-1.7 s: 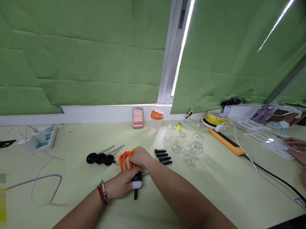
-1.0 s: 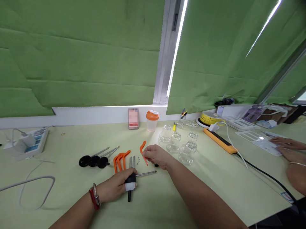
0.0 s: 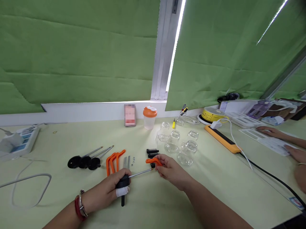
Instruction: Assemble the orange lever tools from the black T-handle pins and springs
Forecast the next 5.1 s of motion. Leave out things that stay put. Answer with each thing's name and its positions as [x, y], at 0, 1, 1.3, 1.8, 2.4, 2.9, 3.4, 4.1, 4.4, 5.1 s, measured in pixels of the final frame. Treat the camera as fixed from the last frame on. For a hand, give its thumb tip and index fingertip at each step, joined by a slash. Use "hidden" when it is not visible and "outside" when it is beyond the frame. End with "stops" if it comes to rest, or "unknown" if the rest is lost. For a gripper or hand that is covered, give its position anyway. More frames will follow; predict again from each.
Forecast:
black pump head with metal rod: [123, 183] [124, 185] [126, 188] [129, 190] [131, 191] [131, 194] [133, 196] [132, 196] [132, 198] [132, 200]
orange lever: [155, 161] [149, 174] [148, 177] [146, 181] [146, 182] [146, 184] [144, 188] [142, 187] [139, 191] [133, 196]
left hand: [129, 187]/[131, 182] [130, 194]/[132, 182] [132, 201]/[135, 182] [134, 199]/[138, 187] [134, 212]/[139, 189] [136, 215]/[142, 192] [136, 216]/[142, 194] [136, 215]/[143, 193] [138, 219]/[144, 197] [136, 219]/[143, 195]
right hand: [156, 168]/[154, 162] [150, 178]/[151, 174] [149, 182]/[150, 176] [149, 188]/[148, 180] [149, 188]/[149, 179] [148, 191]/[148, 182] [146, 195]/[140, 186] [145, 191]/[137, 183] [142, 198]/[137, 190] [140, 195]/[136, 192]

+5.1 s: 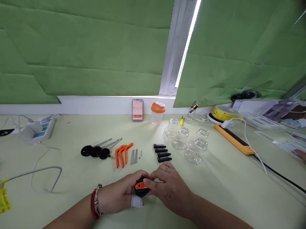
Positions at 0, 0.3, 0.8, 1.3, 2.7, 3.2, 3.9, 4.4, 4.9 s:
black pump head with metal rod: [141, 189] [141, 188] [138, 188] [135, 203] [134, 199] [134, 201] [131, 210] [131, 213] [136, 200]
orange lever: [142, 186] [141, 186] [145, 183] [145, 199] [143, 195] [143, 197] [141, 208] [141, 213] [145, 196]
left hand: [145, 207]/[151, 186] [147, 198]/[153, 181] [141, 177]/[149, 173] [140, 193]/[150, 189] [138, 190]/[148, 186] [139, 191]/[147, 190] [139, 203]/[149, 201] [141, 205]/[151, 205] [141, 186]/[150, 188]
right hand: [149, 186]/[144, 182] [148, 187]/[144, 183] [152, 190]/[147, 171] [142, 170]/[138, 171] [140, 163]/[138, 164] [138, 172]/[141, 172] [136, 180]/[138, 180] [136, 183]/[137, 182] [142, 171]/[139, 172]

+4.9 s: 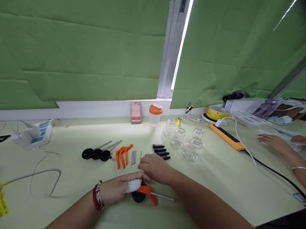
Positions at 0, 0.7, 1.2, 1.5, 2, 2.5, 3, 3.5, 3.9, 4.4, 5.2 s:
black pump head with metal rod: [139, 195] [143, 177] [142, 177] [141, 177] [141, 178] [141, 178] [141, 178] [140, 179] [140, 180] [117, 185] [92, 167]
orange lever: [147, 191] [147, 170] [141, 172] [140, 172] [138, 174] [138, 174] [138, 174] [139, 173] [133, 176] [126, 180] [100, 166]
small metal pin: hidden [142, 164] [139, 168] [138, 169] [138, 170] [138, 171] [138, 171] hidden hidden hidden hidden
left hand: [143, 182]/[152, 184] [140, 165]/[148, 171] [140, 165]/[146, 172] [140, 165]/[147, 171] [139, 164]/[146, 169] [140, 165]/[145, 171] [139, 164]/[145, 171] [139, 164]/[146, 175] [145, 171]/[147, 177] [126, 184]/[124, 185] [97, 169]/[93, 170]
right hand: [143, 170]/[140, 171] [142, 161]/[143, 160] [141, 167]/[137, 168] [142, 169]/[137, 172] [141, 170]/[138, 173] [141, 172]/[138, 176] [141, 172]/[138, 176] [142, 170]/[139, 176] [143, 172]/[137, 174] [142, 167]/[140, 168] [166, 161]/[163, 160]

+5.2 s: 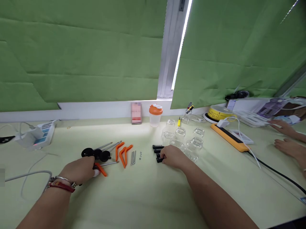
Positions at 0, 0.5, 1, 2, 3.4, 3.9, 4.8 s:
black plastic tube: [160, 160] [156, 164] [144, 171] [139, 168] stops
metal coil spring: hidden hidden hidden [161, 158] [150, 164] [152, 169] [153, 169]
left hand: [97, 170]/[92, 170] [126, 170]/[126, 171] [145, 172]/[147, 169] [142, 173]/[143, 172] stops
right hand: [166, 162]/[163, 161] [161, 167]/[158, 166] [146, 173]/[144, 173] [166, 160]/[162, 160] [152, 165]/[147, 165] [153, 168]/[149, 166] [153, 169]/[150, 166]

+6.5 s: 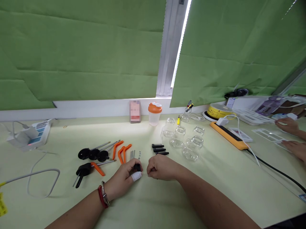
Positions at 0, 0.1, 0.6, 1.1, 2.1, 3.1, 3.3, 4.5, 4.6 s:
metal coil spring: hidden hidden [156, 177] [156, 177] [151, 172] [140, 160] [139, 161] hidden hidden
right hand: [152, 175]/[150, 178] [153, 174]/[151, 178] [151, 169]/[149, 172] [144, 165]/[143, 167] [157, 176]/[151, 172] [142, 161]/[141, 158] [143, 162]/[140, 159] [141, 171]/[140, 170] [140, 172]/[140, 170]

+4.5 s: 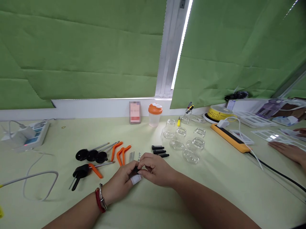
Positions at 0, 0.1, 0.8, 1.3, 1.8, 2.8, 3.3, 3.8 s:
black plastic tube: [136, 170] [136, 171] [139, 188] [130, 185] [127, 187] hidden hidden hidden
black plastic tube: [164, 155] [164, 155] [164, 155] [161, 156] [159, 157] [148, 180] [143, 185] [143, 186]
left hand: [142, 175]/[142, 174] [142, 175]/[143, 174] [139, 176]/[138, 176] [133, 171]/[133, 180] [121, 178]/[129, 181] [137, 174]/[144, 165] [137, 177]/[143, 176] [140, 179]/[146, 174]
right hand: [140, 173]/[139, 173] [140, 174]/[140, 173] [142, 174]/[139, 175] [160, 159]/[156, 160] [163, 160]/[160, 159] [146, 178]/[147, 178] [143, 183]/[143, 180] [165, 155]/[161, 155]

